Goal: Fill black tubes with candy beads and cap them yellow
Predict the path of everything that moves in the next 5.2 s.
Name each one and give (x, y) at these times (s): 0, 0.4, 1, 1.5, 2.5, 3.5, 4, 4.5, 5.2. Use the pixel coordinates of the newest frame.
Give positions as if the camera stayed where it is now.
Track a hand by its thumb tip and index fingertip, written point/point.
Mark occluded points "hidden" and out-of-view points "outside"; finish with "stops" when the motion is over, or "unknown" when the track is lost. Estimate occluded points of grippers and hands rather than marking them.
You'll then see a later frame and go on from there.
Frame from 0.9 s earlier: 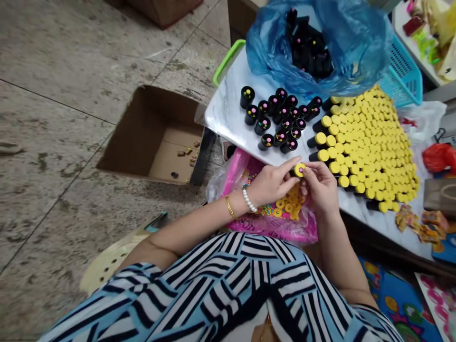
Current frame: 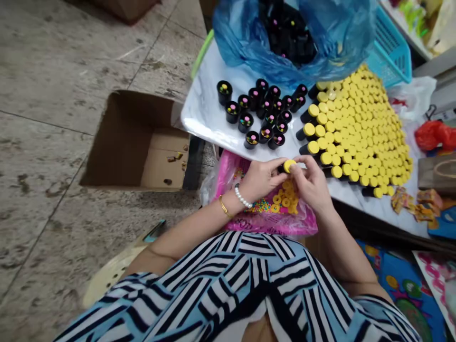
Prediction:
black candy tube: (284, 168) (282, 171) (286, 163) (298, 150) hidden hidden hidden hidden hidden
yellow flip cap: (290, 165) (291, 162) (293, 158) (304, 146) hidden hidden hidden hidden hidden
black candy tube: (252, 140) (252, 140) (252, 140) (252, 140) (252, 140) (252, 140) (251, 138) (281, 153) (283, 163)
left hand: (294, 173)/(298, 163) (291, 173)/(296, 166) (290, 173)/(292, 156) (302, 172)/(302, 148) (329, 162)/(329, 122) (272, 162)/(256, 147) (264, 148)/(261, 129) (287, 161)/(293, 146) (291, 168)/(293, 157)
right hand: (299, 164)/(301, 165) (305, 129)/(309, 114) (300, 173)/(297, 166) (320, 174)/(324, 172) (327, 162)/(345, 134) (309, 190)/(306, 182) (284, 197)/(286, 197) unknown

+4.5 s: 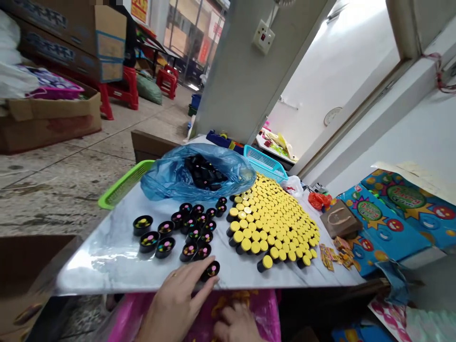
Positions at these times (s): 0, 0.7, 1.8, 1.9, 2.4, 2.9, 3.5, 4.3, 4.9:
black candy tube: (210, 272) (214, 283) (211, 286) (211, 287) (217, 288) (216, 287) (214, 294) (228, 251) (228, 251)
yellow flip cap: hidden (225, 292) (218, 279) (218, 280) (220, 279) (220, 280) (218, 287) (233, 246) (233, 246)
left hand: (218, 277)/(222, 258) (223, 285)/(224, 270) (224, 288)/(226, 277) (228, 285)/(227, 280) (223, 269)/(230, 282) (227, 265)/(230, 283) (226, 292)/(234, 269) (202, 269)/(192, 249) (202, 261)/(198, 248)

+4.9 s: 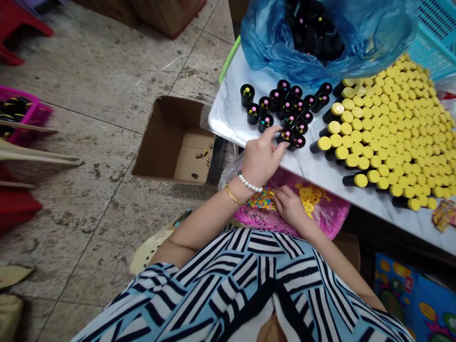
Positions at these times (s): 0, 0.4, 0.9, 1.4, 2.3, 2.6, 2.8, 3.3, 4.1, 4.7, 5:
black candy tube: (285, 137) (297, 172) (304, 169) (304, 169) (306, 175) (304, 175) (303, 168) (301, 171) (314, 153) stops
yellow flip cap: hidden (305, 185) (312, 168) (312, 168) (310, 170) (308, 169) (309, 165) (308, 168) (321, 148) stops
black candy tube: (297, 143) (297, 143) (297, 143) (297, 143) (297, 143) (297, 143) (297, 143) (297, 143) (297, 143) (302, 152) (304, 157)
left hand: (291, 145)/(289, 132) (298, 176)/(300, 164) (308, 175)/(311, 164) (307, 175)/(312, 163) (326, 159)/(321, 175) (322, 165)/(321, 172) (319, 181)/(324, 160) (317, 179)/(321, 167) (304, 161)/(291, 146) (312, 159)/(304, 146) (312, 168)/(308, 150)
right hand: (282, 195)/(279, 190) (311, 187)/(311, 178) (319, 166)/(320, 160) (321, 164)/(322, 162) (321, 164)/(322, 166) (322, 166)/(323, 165) (330, 169)/(325, 166) (318, 165)/(326, 168) (321, 160)/(324, 159) (306, 191)/(305, 182) (310, 188)/(304, 180)

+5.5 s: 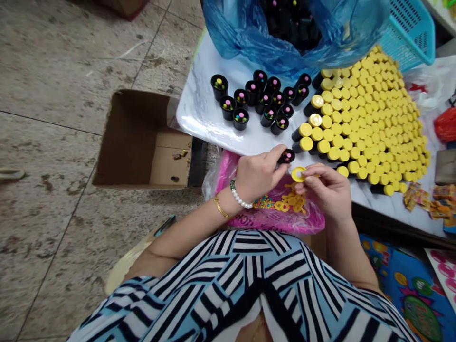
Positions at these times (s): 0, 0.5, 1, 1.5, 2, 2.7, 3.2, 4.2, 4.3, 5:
black candy tube: (286, 157) (288, 155) (284, 156) (283, 157) (280, 157) (283, 163) (283, 164) (290, 168) stops
yellow flip cap: (299, 174) (294, 161) (292, 155) (290, 155) (289, 156) (290, 160) (293, 162) stops
left hand: (293, 165)/(292, 151) (293, 164)/(293, 153) (291, 164)/(295, 154) (291, 164)/(295, 155) (295, 163)/(298, 153) (291, 170)/(302, 153) (293, 171)/(299, 164) (302, 153)/(303, 165) (302, 153)/(303, 162) (300, 170)/(304, 161)
right hand: (310, 183)/(309, 176) (306, 159)/(304, 156) (304, 150)/(302, 151) (301, 149)/(302, 152) (300, 152)/(302, 154) (303, 157)/(300, 154) (301, 156)/(302, 156) (307, 159)/(308, 158) (317, 159)/(311, 158) (300, 156)/(308, 161)

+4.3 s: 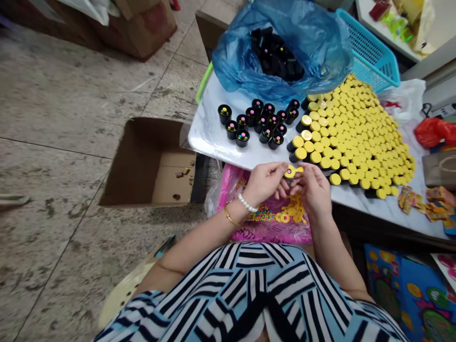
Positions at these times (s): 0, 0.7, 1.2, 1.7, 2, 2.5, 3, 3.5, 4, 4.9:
black candy tube: (287, 177) (286, 178) (282, 173) (282, 175) (284, 173) (286, 163) (284, 165) (294, 169) hidden hidden
yellow flip cap: (290, 172) (290, 173) (287, 170) (287, 172) (288, 169) (287, 154) (281, 155) (299, 167) hidden hidden
left hand: (297, 164)/(298, 172) (297, 179)/(300, 171) (290, 180)/(295, 172) (292, 180)/(294, 172) (291, 180)/(294, 175) (273, 177)/(270, 161) (253, 150)/(250, 137) (257, 145)/(247, 134) (257, 146)/(244, 132) (260, 148)/(248, 134)
right hand: (310, 169)/(306, 168) (295, 166)/(302, 171) (293, 180)/(306, 166) (298, 170)/(303, 169) (292, 169)/(301, 172) (290, 174)/(298, 174) (283, 168)/(292, 152) (293, 169)/(307, 165) (292, 158)/(294, 141) (291, 157)/(304, 131)

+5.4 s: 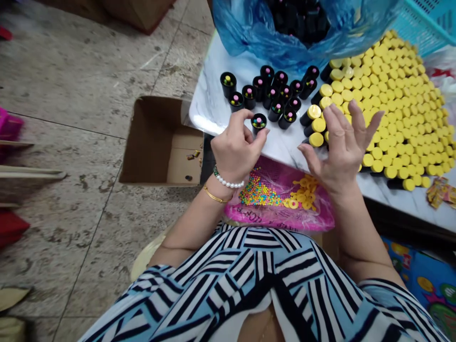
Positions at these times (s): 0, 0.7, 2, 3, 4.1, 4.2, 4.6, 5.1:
black candy tube: (259, 123) (283, 147) (281, 153) (280, 157) (283, 158) (280, 157) (286, 160) (282, 161)
left hand: (271, 132)/(261, 121) (294, 155)/(291, 141) (291, 158)/(291, 146) (289, 141)/(294, 155) (296, 155)/(299, 148) (295, 164)/(296, 142) (296, 146)/(302, 158) (304, 136)/(286, 166)
right hand: (311, 146)/(326, 115) (307, 185)/(303, 184) (297, 150)/(297, 138) (297, 148)/(300, 152) (297, 145)/(300, 150) (298, 146)/(301, 151) (296, 147)/(299, 151) (295, 164)/(300, 153)

